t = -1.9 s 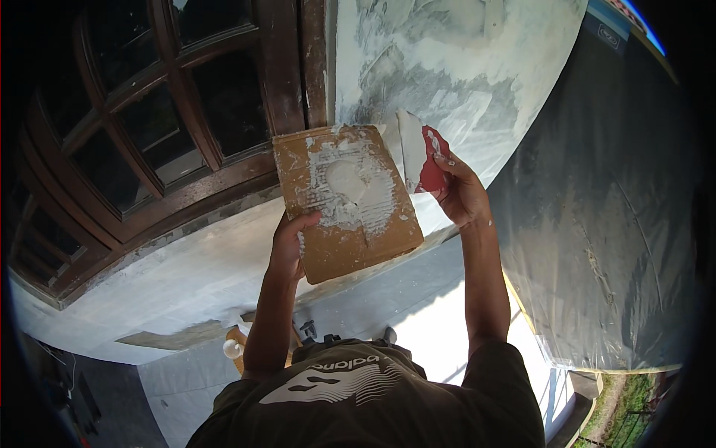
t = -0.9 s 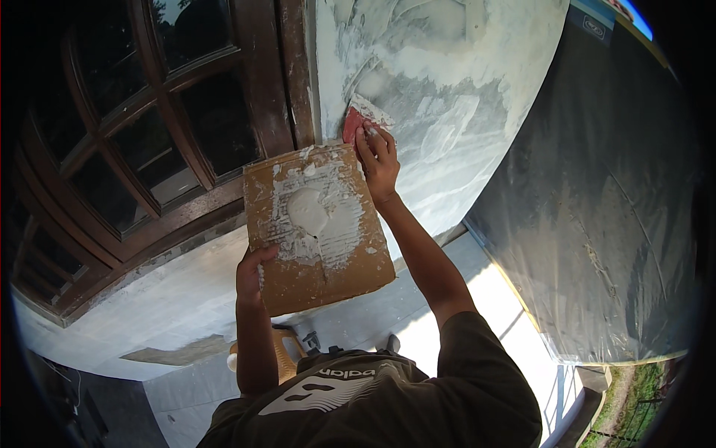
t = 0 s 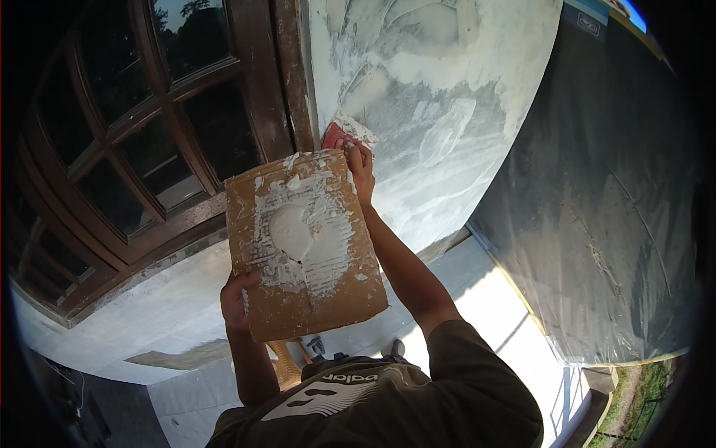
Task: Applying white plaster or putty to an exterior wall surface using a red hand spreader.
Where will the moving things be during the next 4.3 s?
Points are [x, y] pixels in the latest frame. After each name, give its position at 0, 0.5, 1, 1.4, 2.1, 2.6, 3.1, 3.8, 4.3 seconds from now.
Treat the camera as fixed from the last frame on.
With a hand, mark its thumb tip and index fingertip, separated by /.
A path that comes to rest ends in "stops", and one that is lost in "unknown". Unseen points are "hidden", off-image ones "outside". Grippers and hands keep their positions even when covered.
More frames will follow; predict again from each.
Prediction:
cardboard plaster palette: [303, 243] [304, 247] [304, 243] [311, 253] [299, 257] [323, 250] [382, 245] [412, 234] [363, 225]
red hand spreader: [347, 136] [373, 95] [335, 126] [359, 102] [409, 149] [388, 206] [427, 229] [459, 206] [441, 130]
left hand: [250, 274]/[257, 247] [249, 276]/[260, 248] [245, 273]/[255, 242] [252, 282]/[261, 252] [253, 285]/[259, 257] [288, 276]/[291, 253] [361, 266]/[352, 246] [395, 255]/[386, 238] [335, 253]/[330, 235]
right hand: [339, 170]/[342, 143] [370, 120]/[370, 95] [340, 159]/[339, 135] [351, 128]/[355, 99] [418, 158]/[420, 138] [413, 197]/[401, 179] [442, 219]/[433, 200] [475, 199]/[457, 192] [457, 134]/[448, 121]

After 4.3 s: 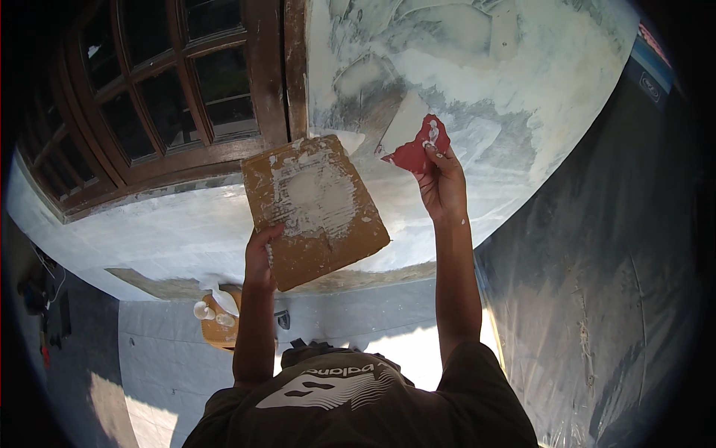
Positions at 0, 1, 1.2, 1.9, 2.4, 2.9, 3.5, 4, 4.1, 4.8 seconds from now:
cardboard plaster palette: [313, 211] [269, 206] [260, 214] [257, 211] [257, 215] [269, 205] [260, 216] [254, 216] stops
red hand spreader: [416, 138] [389, 99] [360, 98] [324, 139] [363, 95] [336, 133] [350, 113] [324, 145] [327, 155] [335, 116]
left hand: [276, 227]/[282, 210] [218, 225]/[231, 203] [206, 237]/[220, 216] [204, 232]/[217, 210] [203, 238]/[218, 216] [215, 224]/[230, 202] [208, 234]/[221, 211] stops
right hand: [432, 146]/[429, 131] [383, 128]/[391, 102] [351, 122]/[354, 96] [314, 165]/[312, 144] [350, 119]/[354, 93] [317, 160]/[323, 137] [336, 135]/[339, 109] [308, 170]/[312, 150] [329, 180]/[327, 158] [320, 134]/[325, 113]

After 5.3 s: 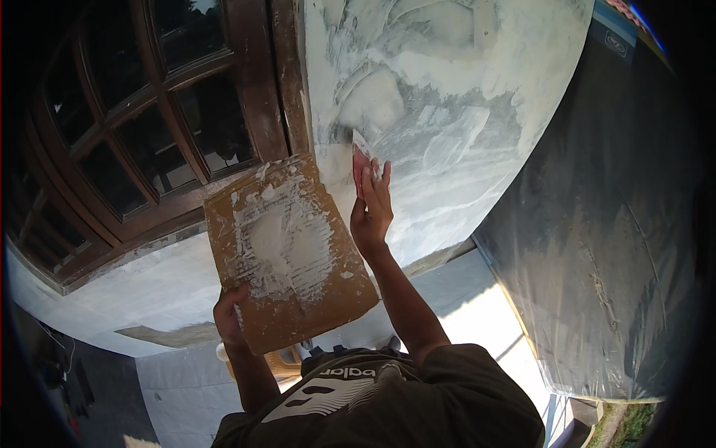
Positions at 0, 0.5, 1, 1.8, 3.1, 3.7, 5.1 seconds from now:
cardboard plaster palette: [288, 253] [292, 255] [291, 256] [290, 248] [314, 263] [431, 323] [387, 263]
red hand spreader: [361, 159] [349, 127] [342, 181] [346, 98] [429, 211] [476, 299] [441, 231]
left hand: [239, 288]/[245, 259] [243, 290]/[248, 265] [242, 292]/[248, 263] [243, 284]/[249, 255] [284, 295]/[279, 270] [417, 349]/[407, 328] [362, 284]/[360, 267]
right hand: [366, 191]/[364, 168] [341, 152]/[334, 130] [350, 205]/[343, 186] [335, 124]/[338, 92] [453, 220]/[442, 202] [494, 289]/[486, 276] [457, 233]/[440, 227]

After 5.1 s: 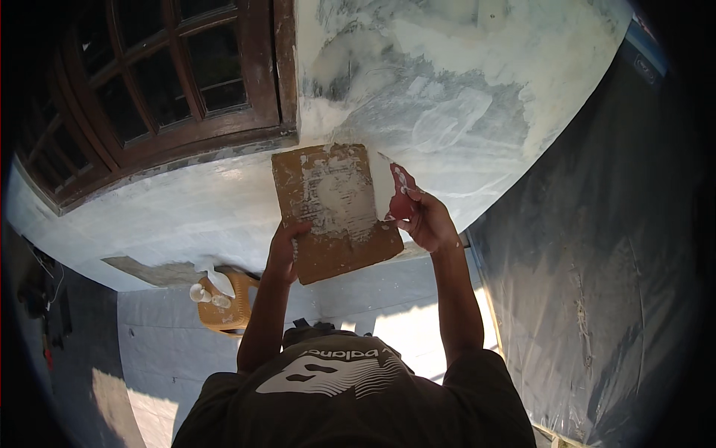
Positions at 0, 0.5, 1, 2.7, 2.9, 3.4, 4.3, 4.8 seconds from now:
cardboard plaster palette: [337, 212] [324, 191] [318, 191] [262, 188] [270, 190] [238, 180] stops
red hand spreader: [395, 188] [386, 152] [435, 80] [342, 94] [342, 101] [347, 89] [324, 90] [363, 89]
left hand: [305, 225]/[310, 210] [290, 203]/[296, 189] [283, 203]/[290, 188] [216, 210]/[225, 191] [224, 210]/[234, 189] [193, 194]/[206, 178] stops
right hand: [411, 192]/[396, 185] [399, 162]/[393, 150] [432, 99]/[435, 87] [335, 113]/[339, 93] [334, 123]/[337, 103] [341, 120]/[351, 95] [313, 111]/[324, 91] [349, 119]/[363, 98]

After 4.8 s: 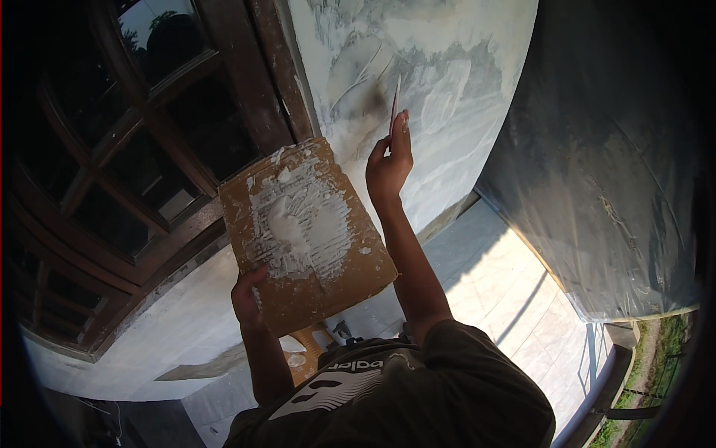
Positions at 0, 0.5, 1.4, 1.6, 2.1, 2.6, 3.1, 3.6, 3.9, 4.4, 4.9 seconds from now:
red hand spreader: [396, 104] [351, 124] [374, 94] [356, 116] [413, 74] [341, 109] [378, 127] [372, 64] [348, 102] [392, 82] [357, 97]
right hand: [392, 138]/[401, 114] [346, 150]/[353, 128] [369, 121]/[374, 96] [357, 143]/[357, 118] [408, 107]/[417, 80] [336, 137]/[339, 113] [377, 163]/[383, 135] [369, 92]/[371, 67] [346, 128]/[345, 104] [396, 118]/[402, 88] [357, 122]/[353, 98]

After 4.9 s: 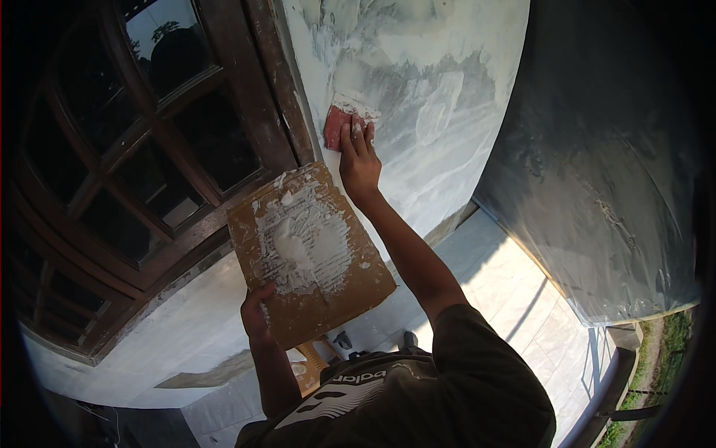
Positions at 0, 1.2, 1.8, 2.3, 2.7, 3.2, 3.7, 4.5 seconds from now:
cardboard plaster palette: [308, 254] [308, 257] [302, 269] [407, 299] [475, 318] [478, 317] [439, 294] [373, 234]
red hand spreader: [350, 122] [342, 144] [405, 190] [459, 276] [503, 284] [498, 300] [470, 260] [416, 162]
left hand: [264, 287]/[266, 265] [264, 285]/[266, 268] [273, 297]/[273, 277] [392, 324]/[385, 306] [459, 340]/[452, 323] [460, 337]/[456, 323] [417, 318]/[412, 299] [343, 253]/[342, 235]
right hand: [351, 146]/[346, 124] [345, 170]/[340, 145] [420, 206]/[416, 195] [475, 273]/[467, 259] [519, 276]/[511, 254] [512, 289]/[499, 273] [490, 258]/[477, 244] [429, 174]/[421, 160]

